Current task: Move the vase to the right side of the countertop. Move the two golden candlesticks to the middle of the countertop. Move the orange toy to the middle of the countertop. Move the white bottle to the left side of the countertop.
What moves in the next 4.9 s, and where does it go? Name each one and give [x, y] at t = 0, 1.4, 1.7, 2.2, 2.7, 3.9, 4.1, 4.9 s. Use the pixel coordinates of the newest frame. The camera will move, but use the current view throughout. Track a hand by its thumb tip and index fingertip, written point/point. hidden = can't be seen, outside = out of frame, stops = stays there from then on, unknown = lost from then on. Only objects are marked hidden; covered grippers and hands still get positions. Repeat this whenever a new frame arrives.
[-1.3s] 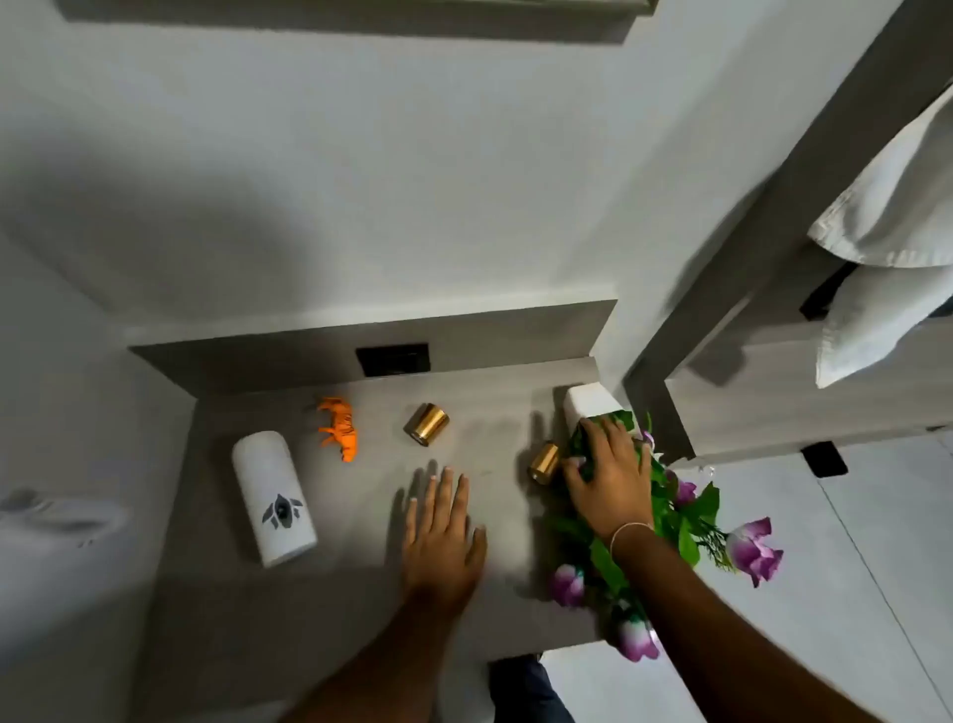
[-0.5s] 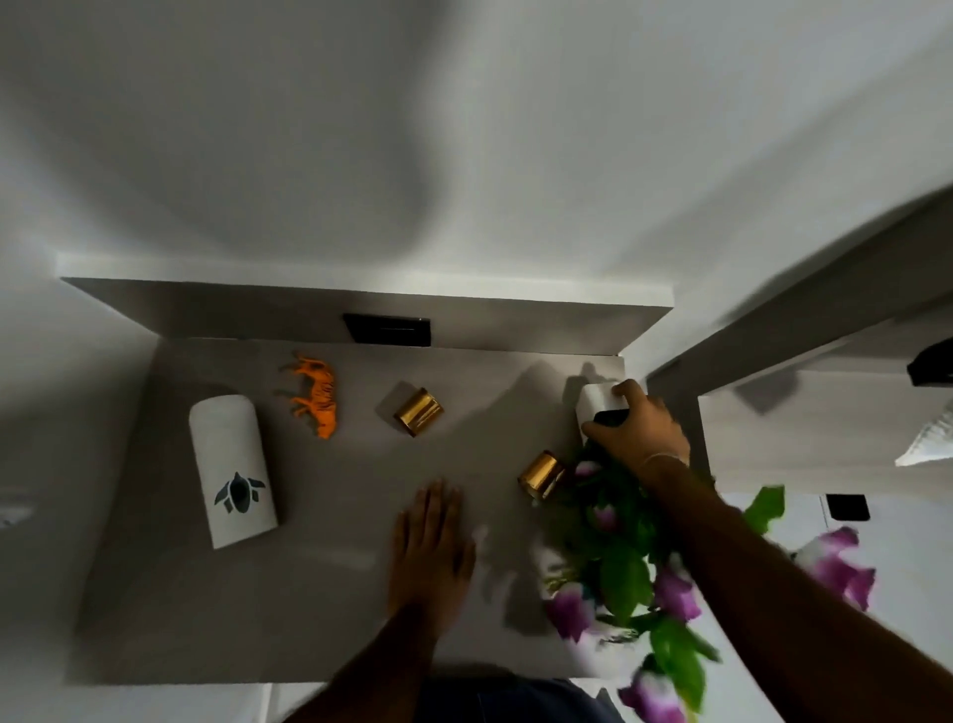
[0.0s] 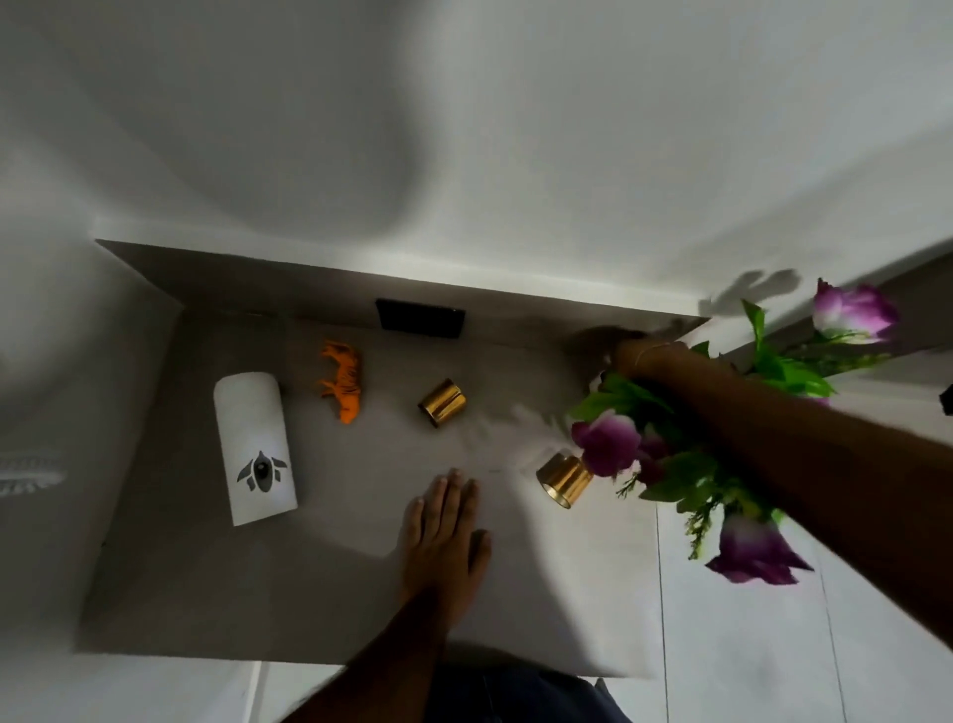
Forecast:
white vase with purple flowers: [685, 432] [654, 380] stops
golden candle holder: [564, 479] [548, 471] [509, 400] [506, 381] stops
golden candle holder: [442, 402] [442, 402] [442, 402] [442, 402] [443, 378] stops
orange toy tiger: [345, 382] [345, 382] [345, 382] [345, 382] [345, 382] [345, 358] [334, 370] [334, 363]
white bottle with black emblem: [255, 447] [255, 447] [255, 447] [255, 447] [255, 447] [255, 447] [255, 447] [194, 365]
left hand: [484, 537]/[469, 486] [469, 534]/[468, 483] [438, 514]/[431, 467] [423, 502]/[415, 456] [422, 504]/[412, 459] [358, 569]/[348, 519] [357, 568]/[345, 517] [319, 544]/[299, 500]
right hand: [607, 375]/[621, 370] [531, 492]/[544, 456] [488, 411]/[506, 388] [456, 407]/[478, 418] [426, 389]/[448, 367] [328, 384]/[356, 359] [314, 396]/[353, 364] [192, 380]/[225, 324]

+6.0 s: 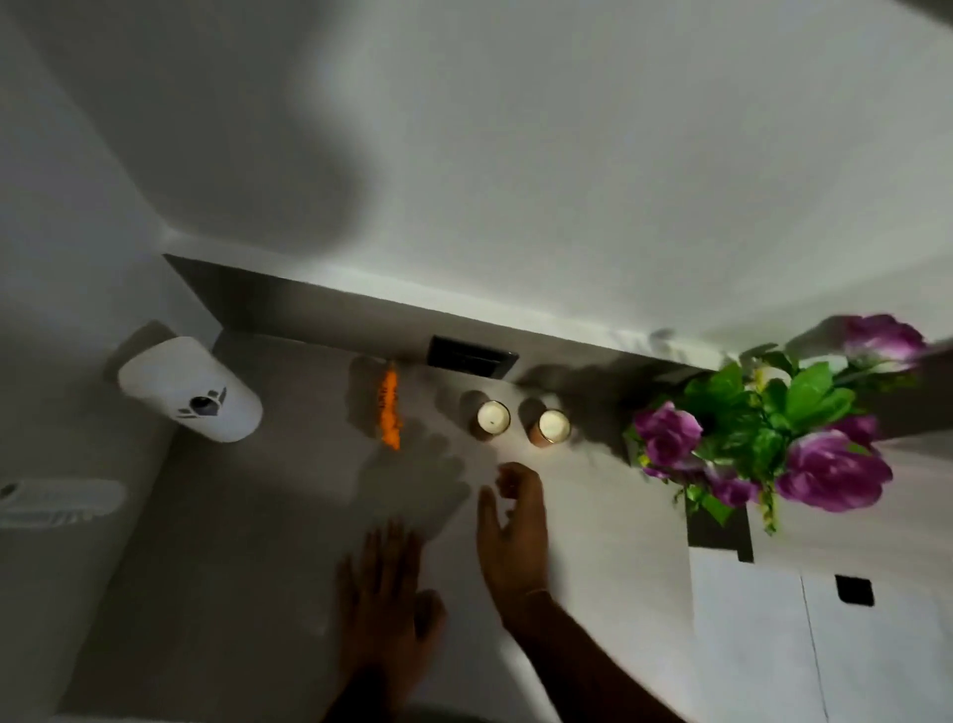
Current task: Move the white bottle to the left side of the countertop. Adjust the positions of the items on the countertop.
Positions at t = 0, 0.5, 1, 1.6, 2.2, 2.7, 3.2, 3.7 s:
golden candle holder: [491, 419] [491, 419] [491, 419] [491, 419] [491, 419] [491, 419] [491, 419] [457, 399]
orange toy tiger: [389, 407] [389, 407] [389, 407] [389, 407] [379, 392] [314, 373] [309, 387] [309, 387]
white bottle with black emblem: [194, 391] [194, 391] [200, 384] [217, 318] [217, 326] stops
left hand: [426, 601]/[409, 540] [345, 566]/[327, 524] [283, 570]/[267, 537] [301, 567]/[283, 530] [284, 554]/[273, 496] [289, 554]/[273, 495] [286, 560]/[275, 504] [346, 555]/[357, 490]
right hand: [482, 492]/[496, 466] [332, 474]/[349, 436] [179, 429]/[234, 376] [186, 353]/[242, 330] [376, 389]/[406, 390] [300, 375]/[312, 391] [394, 437]/[420, 449] [433, 415]/[463, 402]

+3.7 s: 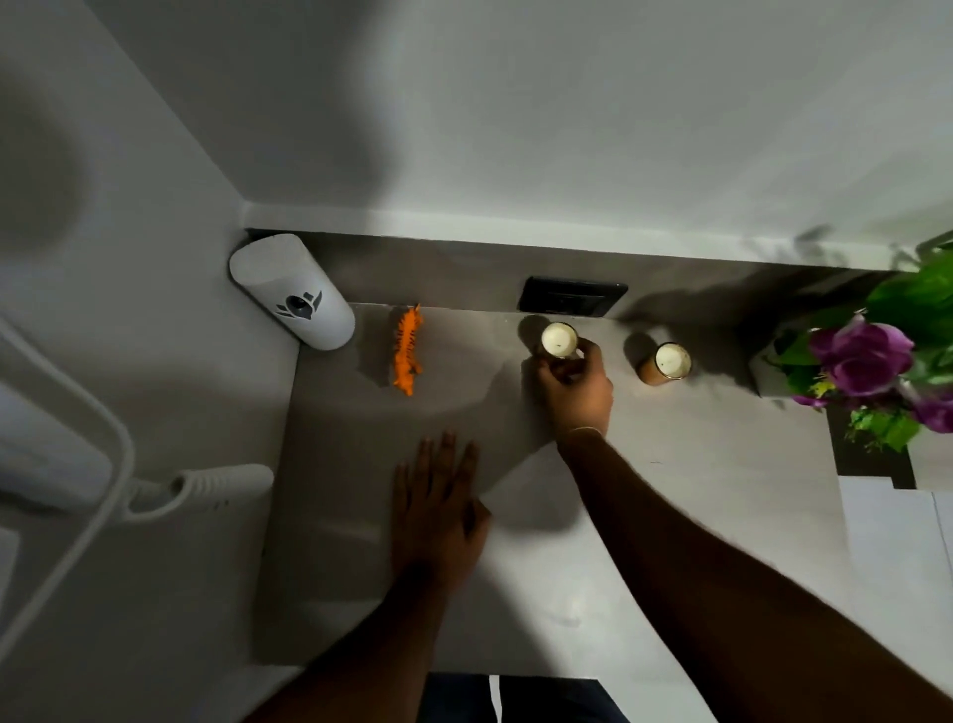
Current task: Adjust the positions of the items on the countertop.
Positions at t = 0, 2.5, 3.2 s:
white vase with purple flowers: [861, 362] [878, 317] [902, 314]
golden candle holder: [560, 343] [507, 326] [507, 326]
left hand: [469, 510]/[470, 447] [616, 524]/[613, 464] [618, 525]/[614, 463]
right hand: [537, 363]/[566, 346] [768, 392]/[774, 395] [753, 381]/[781, 378]

